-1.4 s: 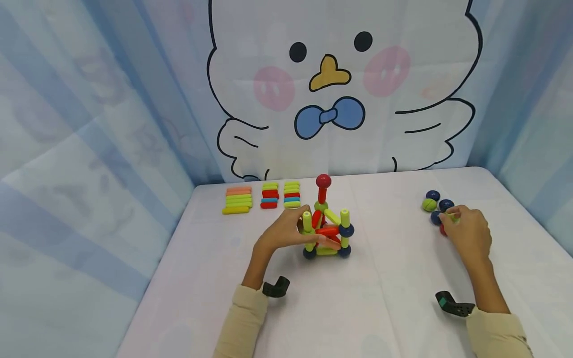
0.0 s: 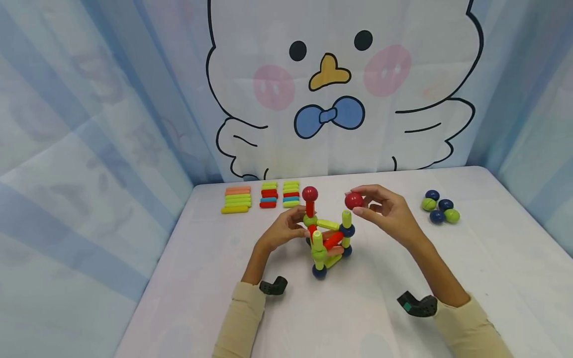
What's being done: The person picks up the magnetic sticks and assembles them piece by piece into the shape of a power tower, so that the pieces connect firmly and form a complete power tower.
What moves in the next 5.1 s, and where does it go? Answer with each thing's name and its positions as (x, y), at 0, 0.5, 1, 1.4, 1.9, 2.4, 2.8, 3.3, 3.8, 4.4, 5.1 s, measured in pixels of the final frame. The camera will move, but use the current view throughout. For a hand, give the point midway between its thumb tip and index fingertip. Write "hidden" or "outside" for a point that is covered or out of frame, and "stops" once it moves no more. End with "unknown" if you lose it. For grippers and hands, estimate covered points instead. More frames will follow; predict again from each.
magnetic stick-and-ball tower: (328, 238) (328, 238) (325, 231) (325, 224) stops
red magnetic ball: (310, 194) (309, 195) (303, 197) (302, 198) (301, 198) (301, 198) (301, 199) (302, 198) (303, 200) stops
red magnetic ball: (354, 201) (349, 203) (342, 189) (329, 177) stops
dark blue magnetic ball: (437, 216) (437, 216) (437, 216) (434, 215) (400, 212) (346, 202) stops
long yellow magnetic stick: (235, 210) (235, 210) (235, 210) (235, 210) (235, 210) (235, 210) (235, 210) (235, 210) (241, 215) (288, 199) (317, 198)
left hand: (314, 220) (316, 223) (315, 222) (317, 220) (316, 219) (316, 219) (315, 218) (262, 210) (241, 217) (288, 206) (309, 210)
right hand: (356, 202) (351, 204) (386, 193) (431, 211) (395, 210) (347, 204) (345, 208) (344, 230) stops

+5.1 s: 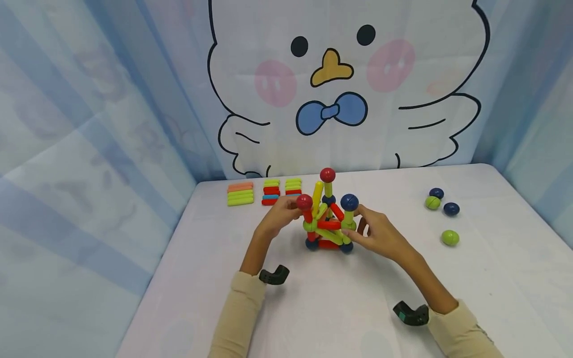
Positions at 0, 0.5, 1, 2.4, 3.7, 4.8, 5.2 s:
red magnetic ball: (304, 202) (305, 202) (310, 213) (348, 216) (349, 215) (359, 196) (357, 189)
red magnetic ball: (328, 175) (327, 175) (318, 180) (306, 198) (304, 200) (323, 218) (339, 221)
dark blue magnetic ball: (349, 202) (350, 202) (353, 200) (343, 181) (339, 181) (319, 185) (314, 191)
long yellow magnetic stick: (317, 196) (320, 197) (317, 202) (326, 216) (324, 216) (340, 218) (349, 215)
long lime green magnetic stick: (241, 202) (241, 202) (241, 202) (254, 205) (323, 194) (319, 202) (322, 210)
left hand: (311, 208) (312, 204) (268, 203) (257, 207) (317, 203) (282, 202) (242, 199)
right hand: (348, 225) (348, 224) (350, 222) (348, 205) (343, 220) (345, 219) (350, 214)

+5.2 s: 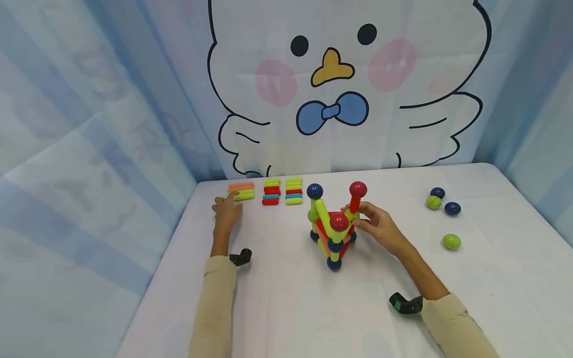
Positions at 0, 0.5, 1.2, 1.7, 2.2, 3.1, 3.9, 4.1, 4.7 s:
red magnetic ball: (358, 189) (358, 187) (358, 186) (350, 185) (343, 184) stops
red magnetic ball: (339, 222) (342, 220) (343, 220) (345, 219) (357, 217) stops
dark blue magnetic ball: (314, 191) (315, 191) (315, 191) (313, 193) (313, 202) stops
long lime green magnetic stick: (323, 212) (325, 213) (325, 214) (326, 216) (332, 222) stops
long lime green magnetic stick: (244, 197) (243, 198) (240, 206) (274, 186) (318, 194) (329, 201) stops
left hand: (243, 199) (241, 200) (240, 207) (277, 190) (317, 204) (321, 209) (288, 205) (277, 204) (273, 209)

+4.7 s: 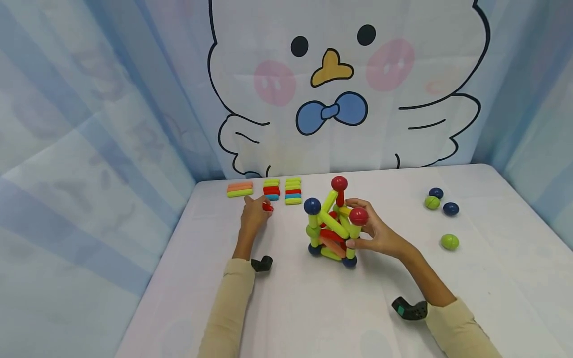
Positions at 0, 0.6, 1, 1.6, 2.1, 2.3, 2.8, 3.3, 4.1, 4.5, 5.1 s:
short red magnetic stick: (268, 208) (289, 201) (313, 187) (326, 191) (327, 195) (326, 195) (326, 196) (326, 195) (333, 190) (328, 193) (325, 194)
short lime green magnetic stick: (293, 202) (293, 202) hidden hidden hidden hidden (293, 204) (301, 193) (324, 198) (335, 212) (334, 212)
left hand: (272, 209) (292, 205) (314, 187) (326, 193) (320, 188) (307, 190) (296, 206) (304, 195) (323, 200) (333, 212) (297, 191)

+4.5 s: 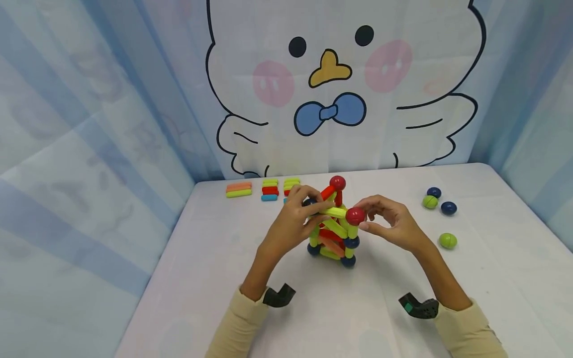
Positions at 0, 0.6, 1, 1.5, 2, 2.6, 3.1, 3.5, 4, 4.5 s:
red magnetic ball: (338, 183) (336, 183) (325, 188) (315, 202) stops
red magnetic ball: (355, 216) (355, 215) (364, 209) (362, 204) (362, 200) (358, 198) (357, 199) (358, 199) (358, 201) (358, 204)
dark blue magnetic ball: (308, 204) (310, 208) (322, 223) (338, 235) (342, 234) (342, 233) (342, 233) (342, 233) (340, 235) (336, 236)
long lime green magnetic stick: (334, 227) (333, 226) (343, 228) (350, 238) hidden hidden hidden hidden hidden hidden
short red magnetic stick: (327, 193) (324, 195) (324, 204) (326, 218) (328, 217) (329, 218) (328, 217) stops
short lime green magnetic stick: (334, 212) (333, 212) (343, 215) (351, 218) (353, 215) (351, 214) (350, 215) stops
short light blue magnetic stick: (293, 198) (293, 198) (293, 201) (301, 193) (327, 181) (340, 200) stops
short light blue magnetic stick: (269, 198) (269, 198) (269, 198) (269, 198) (269, 198) (269, 198) (269, 198) (269, 198) (269, 201) (295, 180)
left hand: (331, 212) (295, 191) (295, 202) (303, 195) (329, 185) (341, 199) (323, 183) (283, 196) (272, 203) (300, 185)
right hand: (360, 217) (349, 222) (354, 220) (355, 217) (367, 203) (363, 200) (360, 206) (355, 225) (351, 227) (349, 228)

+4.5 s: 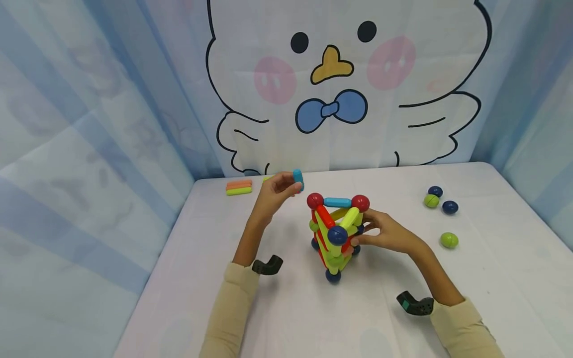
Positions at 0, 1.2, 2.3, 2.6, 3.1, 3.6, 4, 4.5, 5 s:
magnetic stick-and-ball tower: (336, 236) (337, 230) (340, 212) (343, 210) (343, 209) (343, 207) (343, 206) (341, 207) (340, 212)
red magnetic ball: (315, 201) (316, 198) (340, 174) (345, 172) (350, 171) (355, 169) stops
dark blue magnetic ball: (338, 235) (332, 233) (318, 201) (320, 198) (321, 192) (322, 186) (321, 186) (321, 185) hidden
long lime green magnetic stick: hidden (348, 231) (341, 213) (342, 212) (342, 209) (340, 206) (340, 206) (339, 207) (340, 213)
short red magnetic stick: (325, 217) (324, 214) (329, 186) (334, 183) (337, 180) (340, 177) (339, 177) (339, 177) hidden
short lime green magnetic stick: (349, 218) (347, 217) (341, 201) (342, 198) (343, 196) (340, 193) (341, 192) (339, 193) hidden
short light blue magnetic stick: (338, 202) (338, 201) (351, 187) (354, 185) (356, 185) (358, 183) (357, 183) (357, 183) hidden
short light blue magnetic stick: (298, 180) (316, 182) (343, 158) (348, 156) (354, 155) (360, 154) stops
short red magnetic stick: hidden (293, 190) (305, 180) (320, 179) (321, 176) (321, 170) (322, 170) (321, 169) (320, 165)
short lime green magnetic stick: (294, 185) (294, 185) (294, 185) (294, 185) (294, 185) (294, 185) (296, 194) (309, 213) (356, 186)
left hand: (301, 183) (293, 190) (308, 180) (320, 180) (308, 169) (294, 188) (298, 195) (312, 210) (353, 188)

